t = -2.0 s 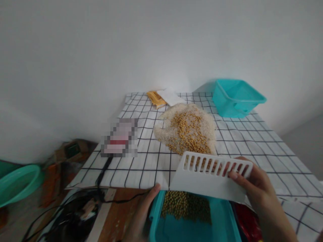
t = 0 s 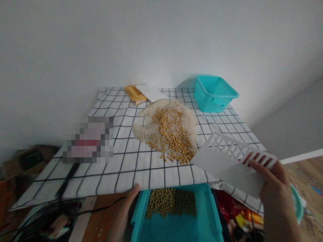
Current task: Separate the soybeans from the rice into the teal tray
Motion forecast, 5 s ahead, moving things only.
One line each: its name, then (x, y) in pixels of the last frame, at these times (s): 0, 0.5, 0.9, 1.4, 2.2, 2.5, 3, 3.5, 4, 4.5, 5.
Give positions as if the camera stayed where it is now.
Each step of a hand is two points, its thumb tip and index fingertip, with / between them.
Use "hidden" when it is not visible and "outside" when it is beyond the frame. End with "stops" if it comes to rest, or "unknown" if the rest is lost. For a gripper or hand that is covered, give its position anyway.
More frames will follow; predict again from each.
white slotted plastic scraper: (233, 162) (231, 161) (226, 158) (221, 156) (214, 153) (208, 151) (207, 151) (203, 148) (200, 148) (196, 146) (192, 146)
teal tray with soybeans: (176, 216) (176, 217) (177, 217) (178, 217) (178, 218) (178, 219) (181, 219) stops
left hand: (143, 191)/(139, 188) (143, 191)/(140, 186) (140, 194)/(138, 189) (141, 200)/(136, 189) (141, 193)/(139, 185) (143, 191)/(141, 186) (143, 189)/(145, 185) (140, 193)/(138, 189) stops
right hand: (249, 160)/(252, 158) (245, 158)/(249, 156) (239, 156)/(242, 156) (235, 152)/(239, 151) (227, 150)/(230, 149) (222, 149)/(226, 147) (221, 148)/(224, 146) (215, 146)/(219, 145) (210, 146)/(213, 143) (208, 146)/(212, 143) (204, 145)/(208, 143)

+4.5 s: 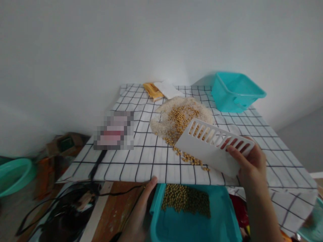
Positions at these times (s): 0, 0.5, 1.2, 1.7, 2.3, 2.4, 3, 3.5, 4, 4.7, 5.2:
white slotted plastic scraper: (213, 146) (209, 145) (206, 150) (205, 155) (212, 167) (215, 165) (263, 160) (275, 163) (258, 160) (267, 170) (267, 172)
right hand: (227, 147)/(231, 144) (223, 146)/(227, 143) (220, 148)/(223, 145) (221, 151)/(222, 149) (226, 162)/(226, 162) (232, 161)/(234, 160) (283, 162)/(293, 168) (295, 164)/(306, 164) (279, 161)/(285, 159) (291, 172)/(295, 168) (293, 173)/(296, 170)

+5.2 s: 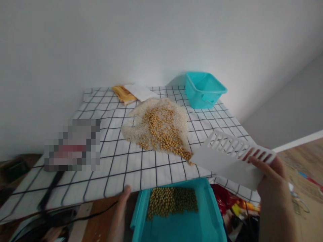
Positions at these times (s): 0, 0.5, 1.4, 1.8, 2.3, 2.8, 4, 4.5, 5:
white slotted plastic scraper: (233, 159) (231, 160) (230, 161) (223, 162) (230, 160) (230, 156) (228, 155) (231, 158) (227, 156)
right hand: (250, 155)/(252, 152) (247, 157)/(250, 153) (245, 159)/(251, 155) (239, 159)/(243, 155) (245, 157)/(250, 154) (245, 154)/(249, 152) (242, 153)/(246, 151) (245, 155)/(248, 154) (242, 153)/(247, 152)

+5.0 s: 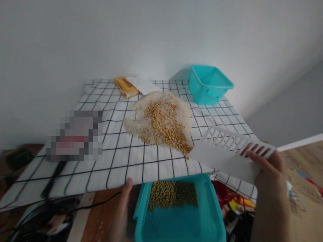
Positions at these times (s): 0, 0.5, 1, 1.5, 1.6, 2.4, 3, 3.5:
white slotted plastic scraper: (231, 153) (223, 149) (225, 149) (223, 148) (225, 149) (216, 147) (221, 150) (220, 150)
right hand: (247, 150)/(252, 150) (240, 147)/(244, 146) (241, 147)/(246, 146) (238, 146)/(243, 145) (241, 148)/(247, 146) (232, 145)/(235, 144) (234, 147)/(237, 146) (235, 146)/(238, 145)

